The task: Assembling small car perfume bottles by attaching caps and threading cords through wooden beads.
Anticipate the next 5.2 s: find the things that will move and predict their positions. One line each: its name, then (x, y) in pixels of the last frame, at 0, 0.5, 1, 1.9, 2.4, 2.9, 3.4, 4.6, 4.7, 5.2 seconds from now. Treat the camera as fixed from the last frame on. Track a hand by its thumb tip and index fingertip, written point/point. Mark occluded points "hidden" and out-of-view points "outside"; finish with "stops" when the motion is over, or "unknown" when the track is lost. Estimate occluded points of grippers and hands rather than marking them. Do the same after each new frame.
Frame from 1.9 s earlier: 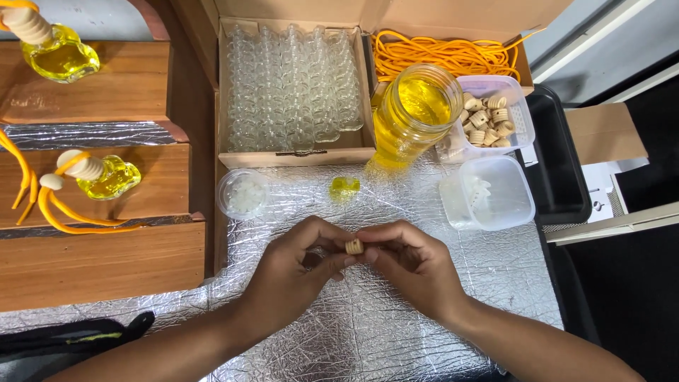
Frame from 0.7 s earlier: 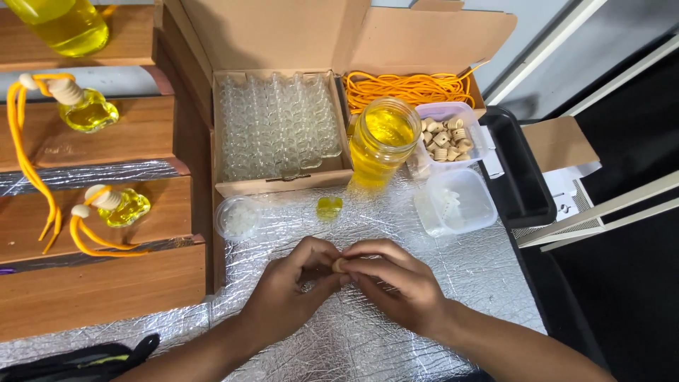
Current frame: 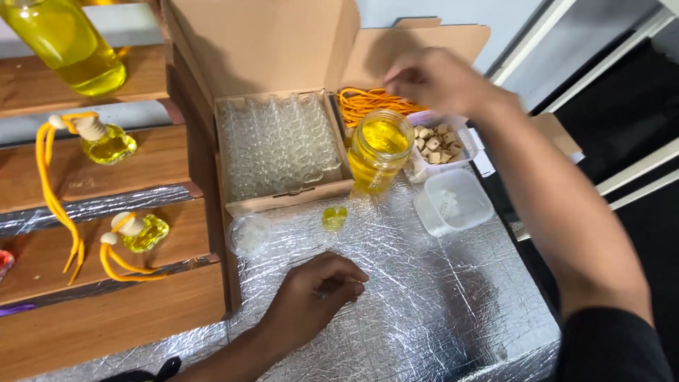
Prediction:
ribbed wooden bottle cap: hidden hidden hidden hidden (339, 248) (324, 243) (333, 250) (340, 254) (341, 256) (344, 258)
orange cord: hidden (370, 82) (421, 198) (338, 278) (348, 301) (347, 302) (354, 299) (353, 289) stops
left hand: (361, 288)/(366, 281) (360, 283)/(364, 277) (357, 281)/(365, 270) (344, 261)/(353, 251) (330, 250)/(342, 239) (317, 245)/(333, 230) (330, 255)/(338, 239) (339, 262)/(342, 246) (341, 264)/(343, 248) (347, 270)/(345, 251)
right hand: (396, 88)/(387, 86) (389, 80)/(382, 83) (428, 184)/(422, 189) (373, 264)/(379, 264) (347, 287)/(345, 267) (349, 281)/(352, 278) (362, 265)/(360, 261) (374, 257)/(368, 252) (372, 258)/(367, 254) (369, 258)/(364, 259)

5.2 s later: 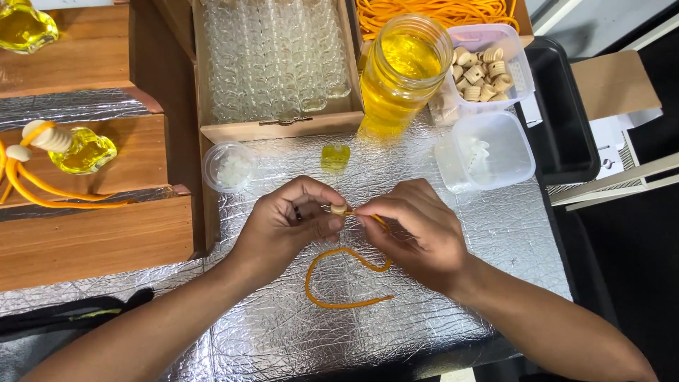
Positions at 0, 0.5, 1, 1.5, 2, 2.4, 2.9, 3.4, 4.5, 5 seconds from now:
ribbed wooden bottle cap: (338, 209) (339, 216) (345, 230) (345, 235) (344, 230) (345, 237) (344, 231) (346, 240) stops
orange cord: (346, 250) (345, 254) (346, 256) (347, 258) (350, 256) (354, 258) (356, 255) (367, 258) stops
left hand: (341, 223)/(341, 200) (350, 235)/(344, 206) (353, 240)/(346, 217) (357, 242)/(352, 224) (357, 238)/(350, 220) (357, 244)/(354, 229) (352, 240)/(348, 229) (355, 245)/(356, 226) stops
right hand: (368, 214)/(361, 214) (357, 216)/(351, 214) (354, 220)/(347, 217) (349, 225)/(339, 222) (355, 221)/(344, 218) (352, 222)/(336, 219) (359, 215)/(347, 214) (353, 222)/(343, 223) stops

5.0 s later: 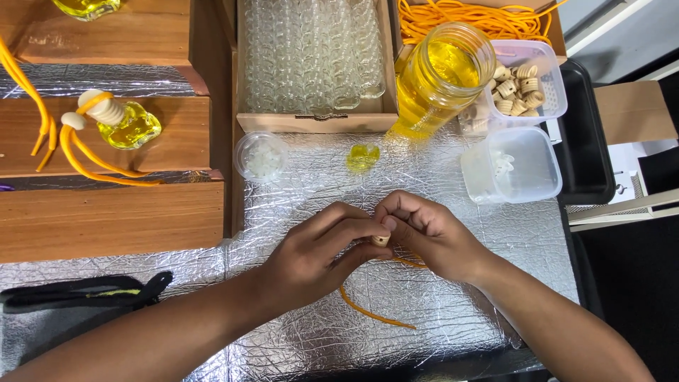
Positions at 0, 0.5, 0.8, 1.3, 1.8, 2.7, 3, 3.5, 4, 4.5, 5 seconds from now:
ribbed wooden bottle cap: (381, 240) (381, 241) (379, 241) (379, 239) (378, 236) (379, 232) (379, 218) (376, 209) (380, 219) (393, 206) (387, 210)
orange cord: (393, 260) (394, 260) (393, 260) (390, 261) (386, 259) (381, 258) (375, 255) (382, 253) (379, 254) (382, 249) (386, 241)
left hand: (387, 244)/(393, 227) (388, 246)/(393, 230) (387, 244)/(392, 230) (387, 245)/(391, 229) (386, 243)/(391, 226) (383, 241)/(390, 222) (376, 227)/(378, 206) (370, 208)/(375, 199) (375, 218)/(373, 211) (370, 217)/(366, 214) (359, 209)/(369, 204)
right hand: (383, 218)/(371, 224) (385, 218)/(372, 225) (384, 219)/(371, 227) (383, 225)/(369, 228) (387, 220)/(373, 224) (388, 221)/(374, 225) (391, 210)/(378, 210) (392, 211)/(385, 208) (379, 230)/(377, 207) (391, 214)/(392, 194) (388, 221)/(385, 199)

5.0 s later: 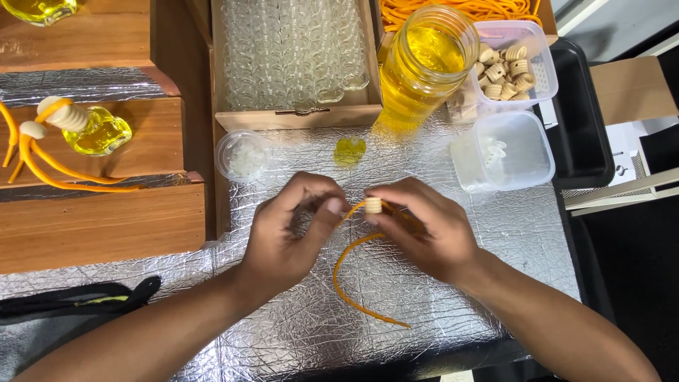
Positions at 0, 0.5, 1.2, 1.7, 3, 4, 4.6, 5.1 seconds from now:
ribbed wooden bottle cap: (372, 205) (369, 206) (377, 195) (384, 189) (391, 186) (373, 203) (382, 192) (373, 202)
orange cord: (371, 237) (376, 244) (382, 230) (390, 224) (401, 219) (394, 220) (382, 213) (383, 232)
left hand: (341, 206)/(351, 199) (355, 212)/(362, 199) (349, 228)/(366, 190) (347, 243)/(372, 187) (347, 236)/(372, 195) (356, 211)/(364, 186) (348, 231)/(371, 185) (347, 211)/(369, 191)
right hand: (375, 216)/(368, 193) (377, 214)/(367, 192) (378, 200)/(374, 179) (386, 196)/(382, 174) (389, 197)/(392, 175) (379, 206)/(374, 190) (386, 197)/(387, 179) (377, 208)/(374, 188)

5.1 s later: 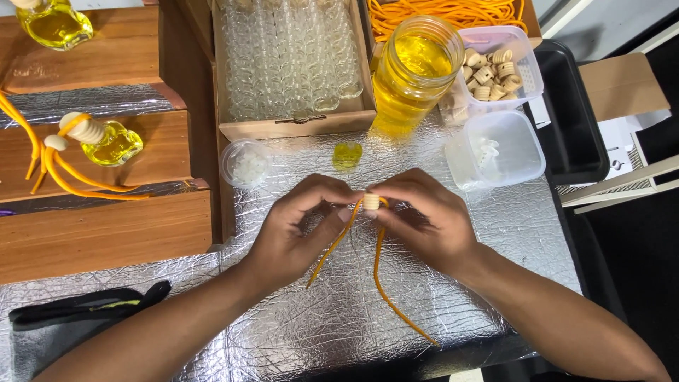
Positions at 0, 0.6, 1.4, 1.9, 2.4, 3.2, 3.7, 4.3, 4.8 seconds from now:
ribbed wooden bottle cap: (370, 202) (372, 199) (381, 191) (374, 205) (371, 203) (363, 222) (364, 219) (369, 220) (386, 172)
orange cord: (381, 229) (389, 228) (402, 202) (393, 208) (387, 204) (377, 221) (374, 219) (361, 218) (380, 169)
left hand: (346, 210)/(365, 191) (345, 219)/(358, 200) (343, 235)/(365, 188) (350, 221)/(362, 204) (354, 223)/(363, 199) (355, 232)/(345, 232) (358, 225)/(347, 225) (357, 238)/(356, 233) (379, 268)/(395, 257)
right hand: (374, 207)/(370, 188) (376, 203)/(370, 187) (381, 197)/(377, 179) (378, 211)/(372, 191) (376, 209)/(369, 192) (364, 231)/(360, 215) (364, 227)/(352, 208) (374, 227)/(358, 212) (393, 177)/(384, 165)

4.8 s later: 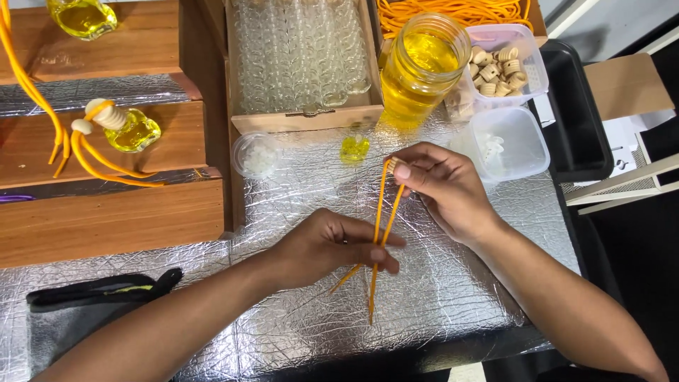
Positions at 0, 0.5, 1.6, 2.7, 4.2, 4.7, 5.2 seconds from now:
ribbed wooden bottle cap: (394, 166) (397, 161) (394, 150) (393, 149) (366, 196) (368, 196) (365, 204)
orange cord: (388, 161) (392, 158) (387, 153) (387, 147) (360, 197) (361, 197) (357, 202)
left hand: (386, 257)/(402, 247) (389, 278)/(393, 280) (394, 287)/(398, 297) (396, 289)/(398, 306) (356, 207)/(362, 189) (356, 209)/(365, 188) (338, 198)/(349, 194)
right hand: (400, 169)/(392, 158) (404, 160)/(390, 156) (400, 148)/(392, 136) (400, 151)/(392, 137) (373, 201)/(366, 188) (373, 199)/(365, 185) (370, 209)/(359, 192)

